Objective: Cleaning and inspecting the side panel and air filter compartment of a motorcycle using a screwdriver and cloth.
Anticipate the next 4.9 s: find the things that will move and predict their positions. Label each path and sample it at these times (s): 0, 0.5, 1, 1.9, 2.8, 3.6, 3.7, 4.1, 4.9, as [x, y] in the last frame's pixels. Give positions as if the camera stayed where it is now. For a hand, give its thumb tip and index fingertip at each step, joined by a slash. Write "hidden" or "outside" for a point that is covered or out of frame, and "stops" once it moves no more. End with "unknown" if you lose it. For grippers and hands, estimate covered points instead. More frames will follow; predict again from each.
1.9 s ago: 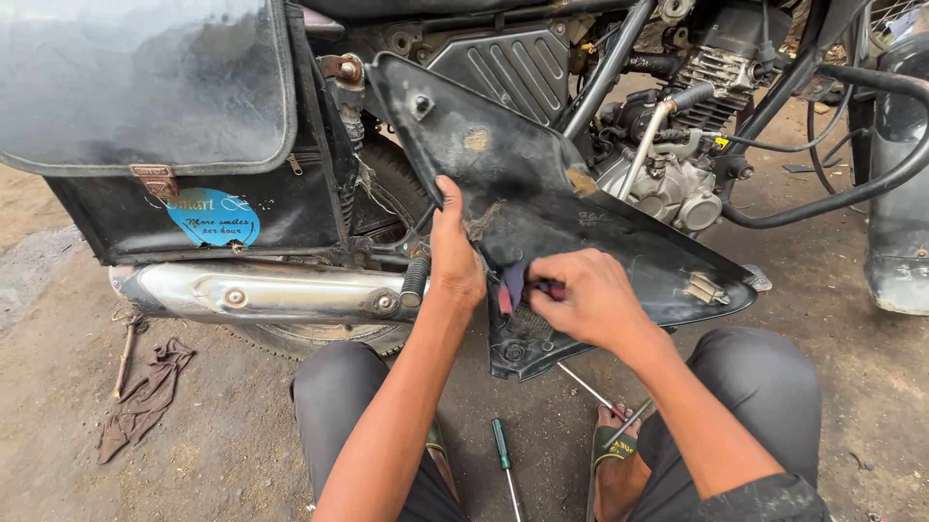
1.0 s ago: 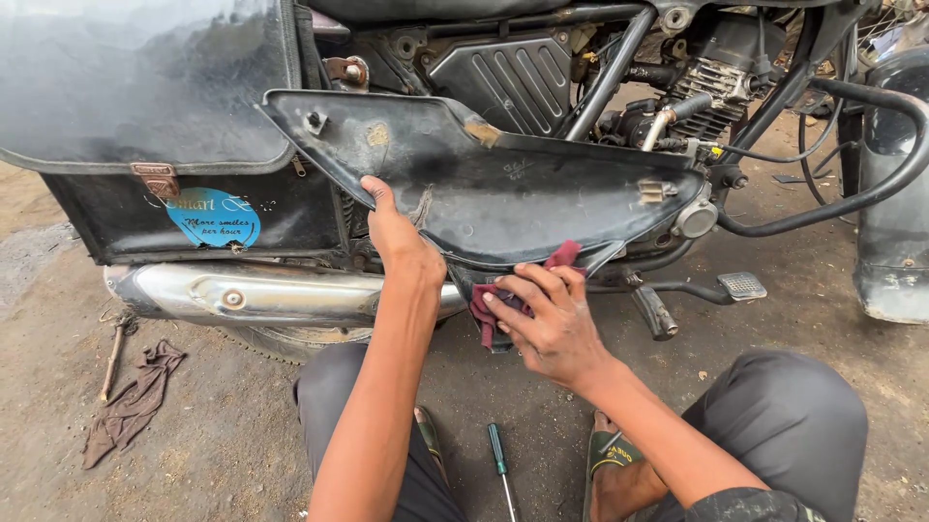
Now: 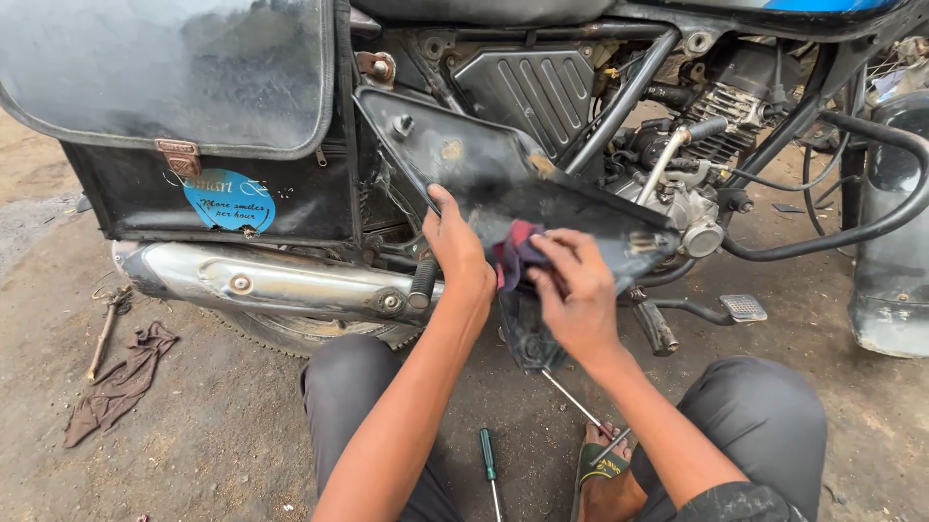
black motorcycle side panel with blue stripes: [515, 210] [527, 232] [520, 224] [527, 217] [554, 267] [559, 349] [567, 341] [585, 326] [569, 332]
red and navy cloth: [518, 255] [516, 293] [530, 304] [542, 313] [750, 278] [606, 230] [616, 221] [597, 226] [562, 236]
left hand: [431, 188]/[446, 190] [433, 192]/[454, 189] [505, 230]/[489, 189] [484, 221]/[474, 177] [441, 169]/[469, 159] [573, 262]/[561, 266] [597, 267]/[569, 274] [607, 291]/[589, 279] [558, 253]/[567, 281]
right hand: [536, 274]/[538, 237] [527, 374]/[506, 303] [502, 363]/[529, 316] [531, 337]/[555, 338] [721, 293]/[738, 263] [583, 284]/[565, 245] [613, 253]/[600, 215] [660, 224]/[680, 251] [565, 243]/[560, 216]

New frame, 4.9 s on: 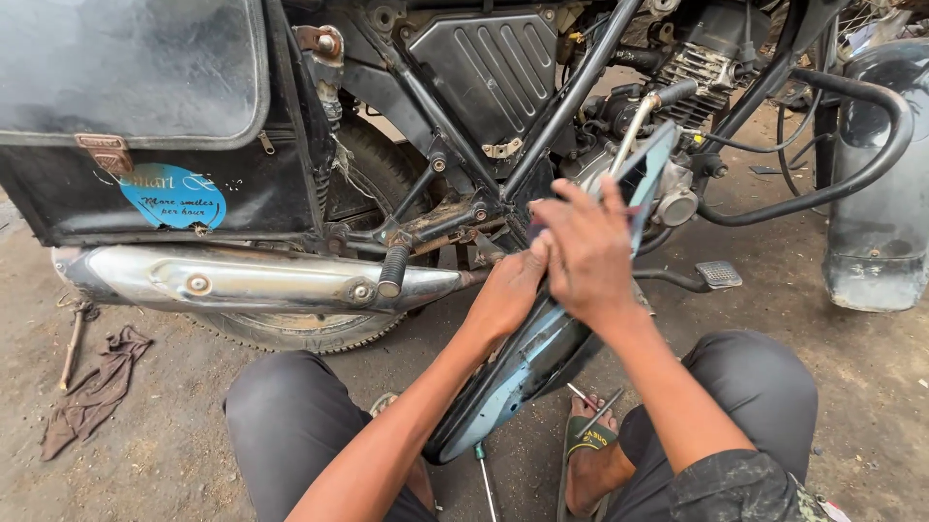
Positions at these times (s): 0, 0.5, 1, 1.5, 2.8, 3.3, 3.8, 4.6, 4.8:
black motorcycle side panel with blue stripes: [555, 322] [545, 288] [583, 215] [532, 308] [514, 327] [506, 334] [511, 334] [505, 318] [512, 315]
red and navy cloth: [543, 225] [517, 216] [539, 259] [557, 277] [536, 299] [526, 336] [540, 296] [511, 353] [485, 407]
left hand: [540, 242]/[551, 269] [522, 220]/[542, 246] [517, 215]/[540, 237] [532, 226]/[554, 232] [533, 227]/[531, 235] [530, 225]/[527, 241] [535, 229]/[530, 246] [514, 218]/[510, 236] [519, 218]/[514, 237]
right hand: [546, 231]/[540, 203] [544, 247]/[533, 214] [532, 261]/[531, 235] [542, 276]/[559, 260] [539, 279]/[531, 259] [529, 325]/[513, 301] [542, 280]/[531, 265] [499, 322]/[500, 312] [471, 384]/[468, 374]

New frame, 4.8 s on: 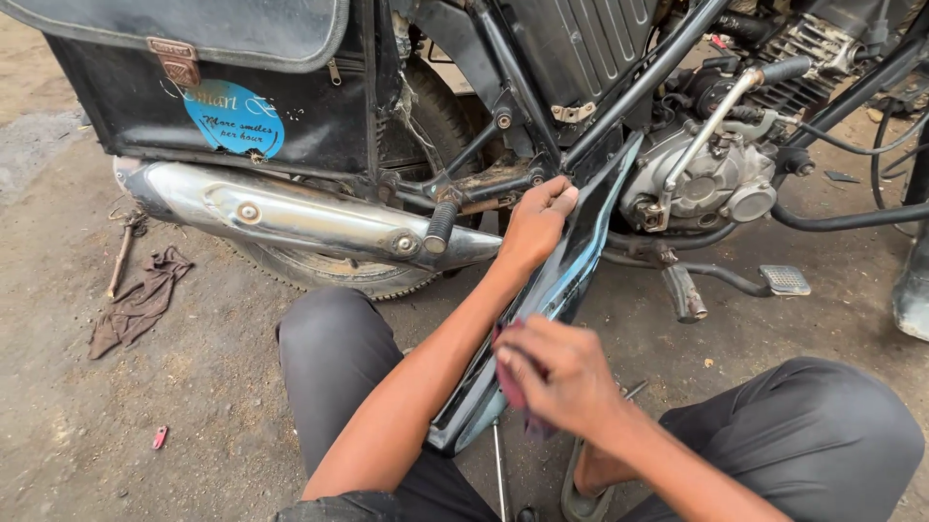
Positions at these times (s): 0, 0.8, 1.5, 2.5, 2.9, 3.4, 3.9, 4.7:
black motorcycle side panel with blue stripes: [549, 290] [545, 286] [542, 283] [561, 286] [566, 286] [586, 275] [585, 381] [560, 373]
red and navy cloth: [517, 377] [532, 351] [535, 338] [481, 438] [458, 425] [572, 410] [734, 422] [681, 452]
left hand: [573, 190]/[563, 210] [570, 186]/[563, 178] [576, 191]/[569, 198] [590, 177]/[578, 202] [587, 173]/[577, 202] [604, 163]/[589, 136] [635, 295]/[615, 327] [685, 331]/[642, 365]
right hand: [506, 352]/[504, 342] [514, 338]/[513, 323] [514, 330]/[519, 316] [485, 402]/[480, 386] [455, 436]/[451, 419] [546, 410]/[555, 401] [766, 421]/[795, 379] [626, 474]/[672, 439]

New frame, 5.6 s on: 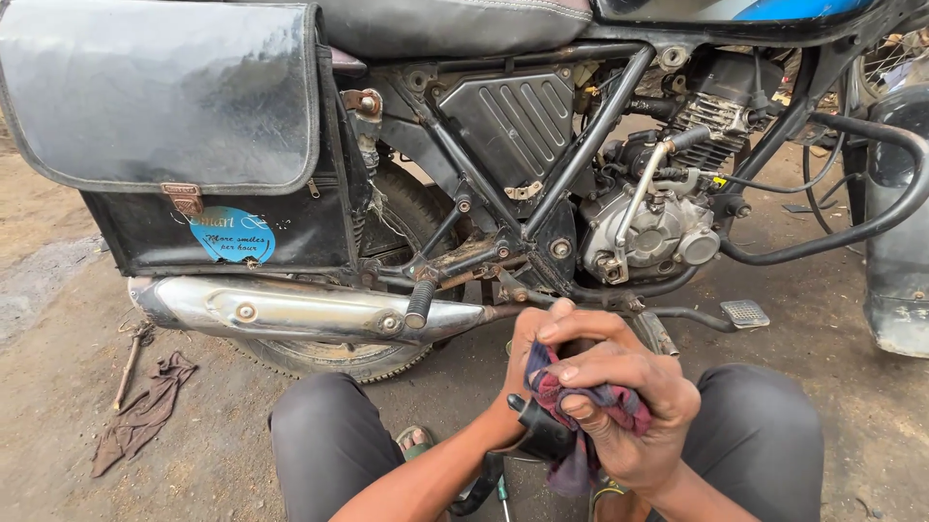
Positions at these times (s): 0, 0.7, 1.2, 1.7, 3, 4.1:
black motorcycle side panel with blue stripes: [530, 421] [505, 353] [531, 374] [547, 374] [472, 364] [485, 315]
red and navy cloth: [581, 410] [507, 269] [555, 268] [577, 255] [506, 327] [477, 393]
left hand: [604, 340]/[569, 355] [499, 255]/[493, 243] [536, 239]/[532, 228] [566, 276]/[552, 208] [471, 313]/[478, 281] [499, 289]/[520, 272]
right hand: [560, 405]/[571, 373] [481, 355]/[474, 291] [538, 243]/[564, 224] [563, 230]/[590, 208] [500, 312]/[500, 298] [465, 393]/[467, 366]

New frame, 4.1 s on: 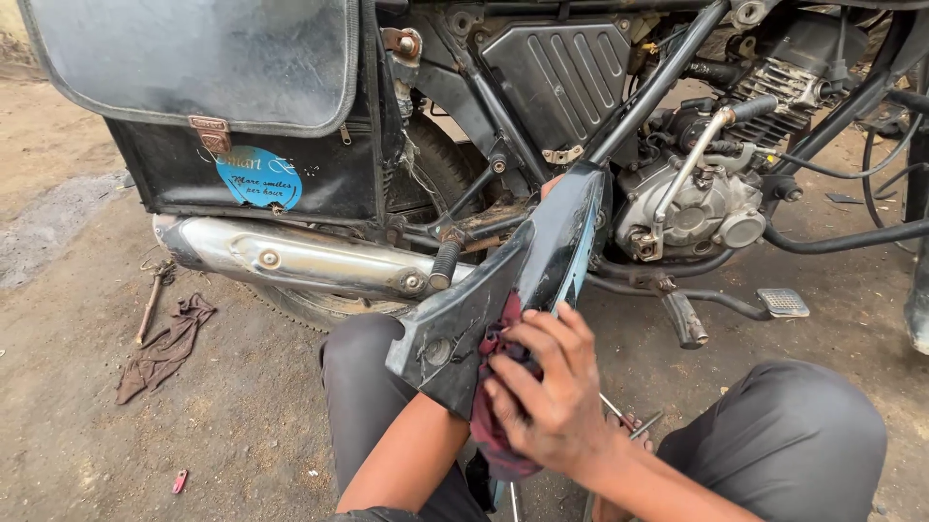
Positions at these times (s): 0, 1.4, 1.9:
black motorcycle side panel with blue stripes: [508, 297] [554, 307] [492, 291]
red and navy cloth: [502, 384] [458, 401] [523, 322]
left hand: [524, 271]/[548, 254] [558, 259]/[599, 238] [527, 258]/[546, 234]
right hand: [488, 383]/[493, 354] [421, 370]/[445, 358] [481, 325]/[507, 253]

